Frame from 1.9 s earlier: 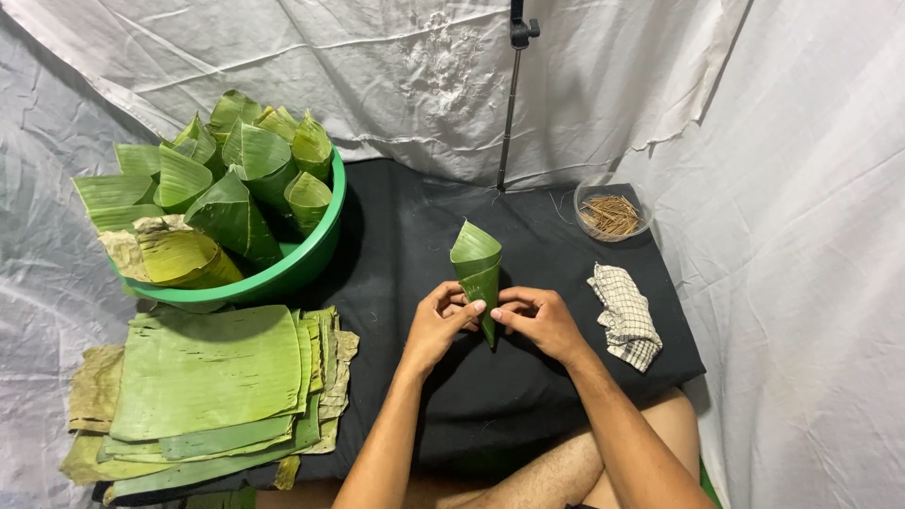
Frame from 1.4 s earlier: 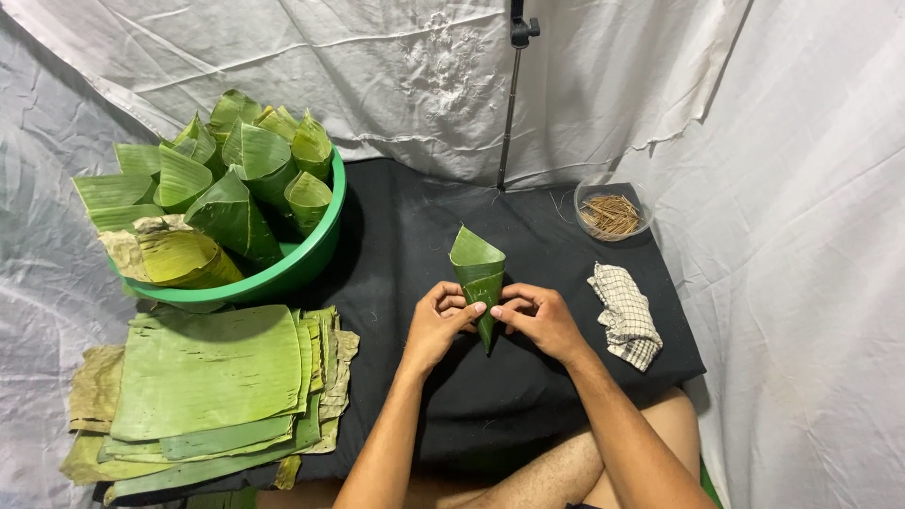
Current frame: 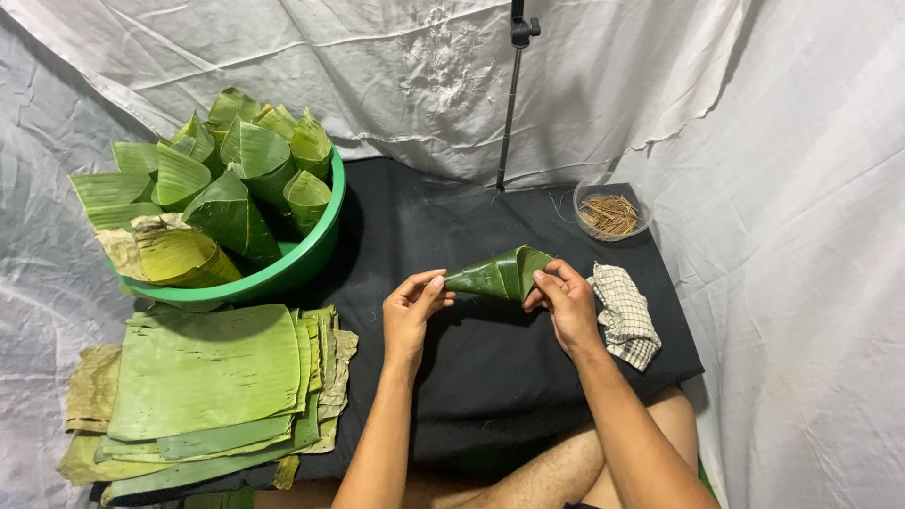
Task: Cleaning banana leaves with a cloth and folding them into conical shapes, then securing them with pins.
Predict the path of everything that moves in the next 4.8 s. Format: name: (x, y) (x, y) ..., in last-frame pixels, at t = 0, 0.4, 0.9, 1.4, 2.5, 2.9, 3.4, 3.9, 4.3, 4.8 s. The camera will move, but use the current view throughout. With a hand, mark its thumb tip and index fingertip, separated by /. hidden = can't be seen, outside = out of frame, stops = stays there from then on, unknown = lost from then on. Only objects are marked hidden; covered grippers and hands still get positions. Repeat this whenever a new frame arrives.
dark green banana leaf cone: (498, 277) (493, 266) (502, 272) (495, 270) (471, 271) (464, 279) (489, 325) (489, 320) (493, 330) (494, 327)
left hand: (441, 280)/(443, 272) (446, 283)/(441, 270) (455, 292)/(448, 275) (452, 291)/(445, 274) (439, 281)/(424, 265) (448, 287)/(432, 265) (478, 303)/(476, 291) (484, 312)/(482, 295) (491, 323)/(493, 305) (487, 312)/(494, 301)
right hand: (538, 275)/(537, 270) (546, 269)/(538, 264) (531, 278)/(530, 278) (529, 277)/(528, 276) (512, 288)/(513, 292) (498, 311)/(501, 315) (499, 304)/(494, 298) (500, 306)/(497, 295) (508, 291)/(502, 296) (535, 274)/(528, 285)

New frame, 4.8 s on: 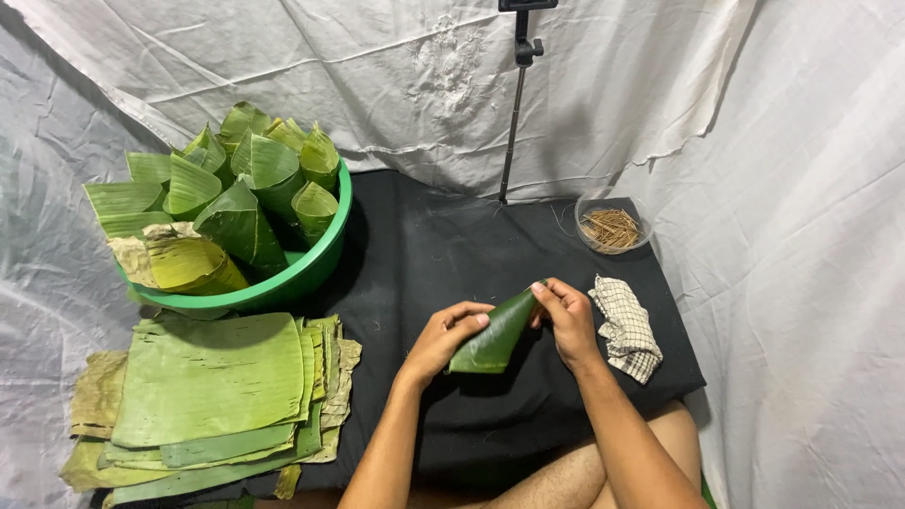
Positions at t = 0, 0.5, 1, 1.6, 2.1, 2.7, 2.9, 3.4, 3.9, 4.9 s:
dark green banana leaf cone: (495, 336) (474, 292) (469, 291) (450, 283) (460, 280) (488, 298) (494, 304) (496, 309) stops
left hand: (488, 321)/(496, 311) (444, 290)/(450, 282) (441, 286)/(448, 285) (454, 298)/(440, 284) (468, 305)/(454, 281) (485, 327)/(482, 307) (489, 330)/(486, 310) (479, 312)/(483, 318) (480, 309)/(485, 321) (483, 325)/(484, 307)
right hand: (535, 285)/(529, 296) (535, 284)/(532, 286) (540, 283)/(525, 286) (513, 303)/(508, 305) (498, 324)/(495, 324) (503, 311)/(506, 314) (500, 320)/(507, 303) (489, 333)/(498, 320) (492, 327)/(498, 298) (539, 284)/(531, 286)

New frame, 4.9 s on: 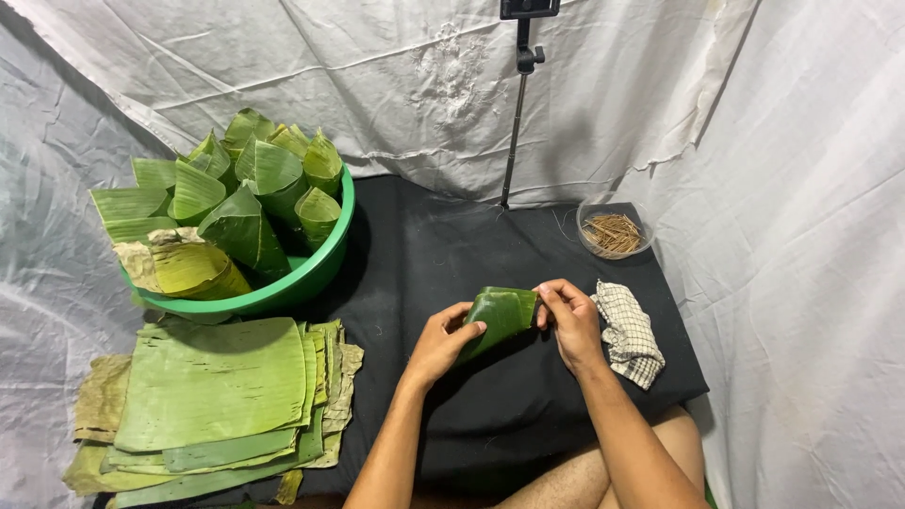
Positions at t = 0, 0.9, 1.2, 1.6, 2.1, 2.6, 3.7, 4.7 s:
dark green banana leaf cone: (495, 318) (479, 376) (479, 378) (476, 371) (472, 350) (462, 308) (478, 285) (471, 290)
left hand: (485, 328)/(486, 310) (497, 336)/(498, 333) (492, 334)/(494, 333) (485, 326)/(487, 329) (463, 304)/(469, 304) (418, 291)/(424, 288) (458, 297)/(433, 283) (469, 311)/(448, 288)
right hand: (541, 287)/(533, 289) (509, 315)/(506, 324) (510, 313)/(508, 326) (523, 302)/(521, 315) (519, 301)/(526, 272) (501, 326)/(499, 304) (528, 298)/(525, 281) (499, 336)/(504, 332)

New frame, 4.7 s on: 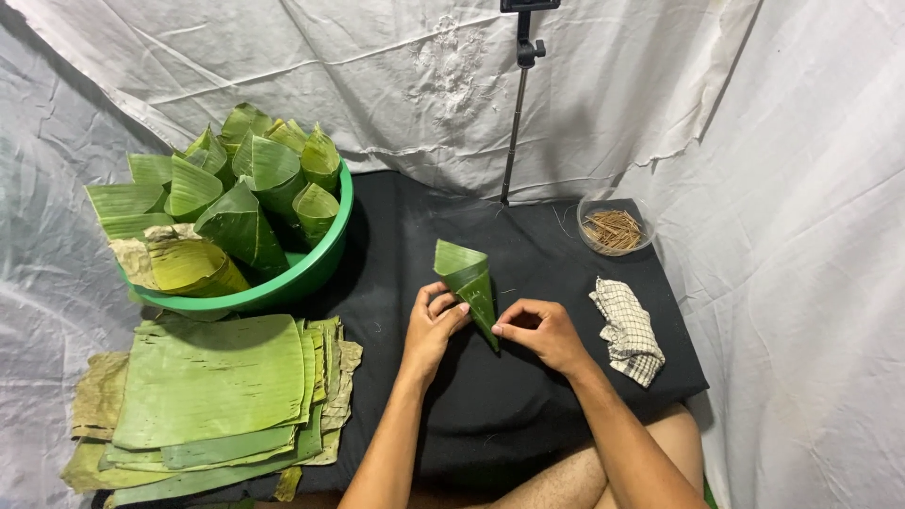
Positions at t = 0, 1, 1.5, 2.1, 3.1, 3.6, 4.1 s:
dark green banana leaf cone: (471, 287) (496, 309) (499, 315) (499, 314) (489, 292) (495, 300) (496, 292)
left hand: (468, 308)/(448, 285) (479, 316)/(477, 301) (487, 324)/(481, 306) (482, 319)/(477, 303) (475, 311)/(466, 293) (494, 328)/(485, 301) (485, 321)/(477, 295)
right hand: (499, 333)/(503, 329) (513, 305)/(514, 293) (511, 310)/(509, 305) (515, 302)/(513, 302) (517, 303)/(521, 294) (511, 311)/(513, 306) (523, 300)/(523, 300)

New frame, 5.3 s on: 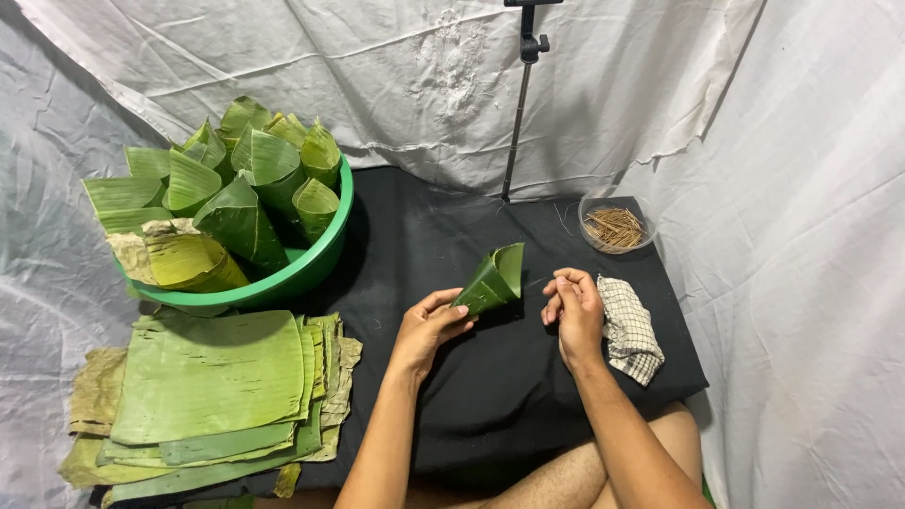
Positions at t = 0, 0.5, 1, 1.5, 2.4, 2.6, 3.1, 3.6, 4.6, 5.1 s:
dark green banana leaf cone: (491, 283) (502, 282) (500, 289) (501, 292) (490, 305) (496, 314) (504, 319) (505, 327) (476, 295) (476, 297)
left hand: (468, 309)/(463, 291) (494, 330)/(478, 308) (498, 341)/(482, 292) (496, 324)/(483, 293) (487, 313)/(479, 293) (487, 316)/(485, 305) (486, 321)/(487, 317) (489, 316)/(483, 322) (452, 292)/(460, 294) (455, 300)/(444, 298)
right hand: (563, 278)/(559, 274) (511, 302)/(511, 296) (505, 305)/(517, 287) (499, 309)/(527, 283) (492, 277)/(495, 275) (480, 294)/(481, 293) (487, 297)/(492, 302) (478, 300)/(482, 301) (508, 276)/(506, 272) (488, 303)/(495, 288)

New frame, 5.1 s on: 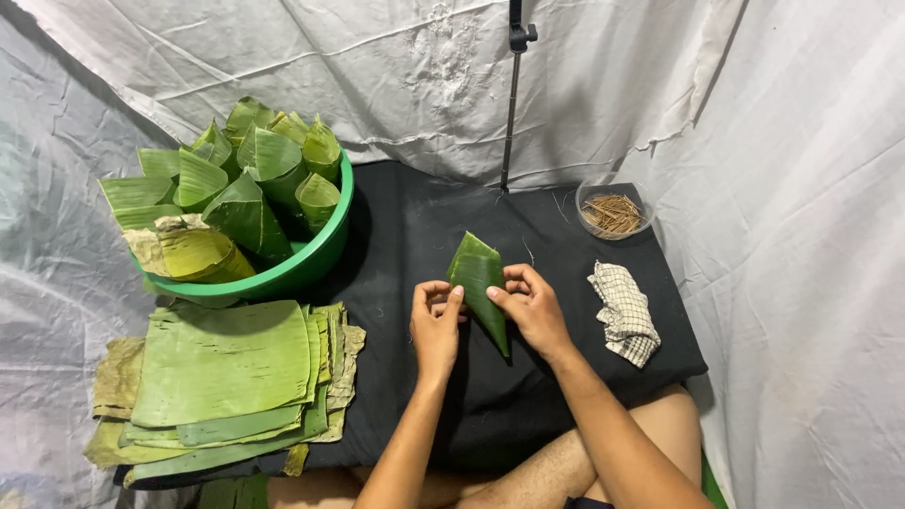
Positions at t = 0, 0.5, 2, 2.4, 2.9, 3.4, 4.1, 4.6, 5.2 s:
dark green banana leaf cone: (479, 286) (468, 291) (240, 180) (270, 197) (278, 201) (276, 210) stops
flat light green banana leaf sheet: (226, 361) (226, 361) (226, 361) (226, 361) (226, 361) (226, 361) (215, 348) (299, 328) (481, 291)
left hand: (460, 289)/(450, 288) (465, 310)/(464, 285) (240, 217)/(208, 196) (269, 233)/(236, 218) (279, 237)/(257, 222) (157, 308)/(155, 298) (118, 361)/(113, 369) (189, 359)/(194, 358) (407, 303)/(407, 312)
right hand: (492, 291)/(499, 277) (467, 314)/(478, 287) (270, 212)/(258, 179) (298, 222)/(312, 212) (302, 220)/(308, 198) (259, 267)/(262, 264) (262, 316)/(263, 313) (358, 285)/(352, 281) (545, 265)/(540, 250)

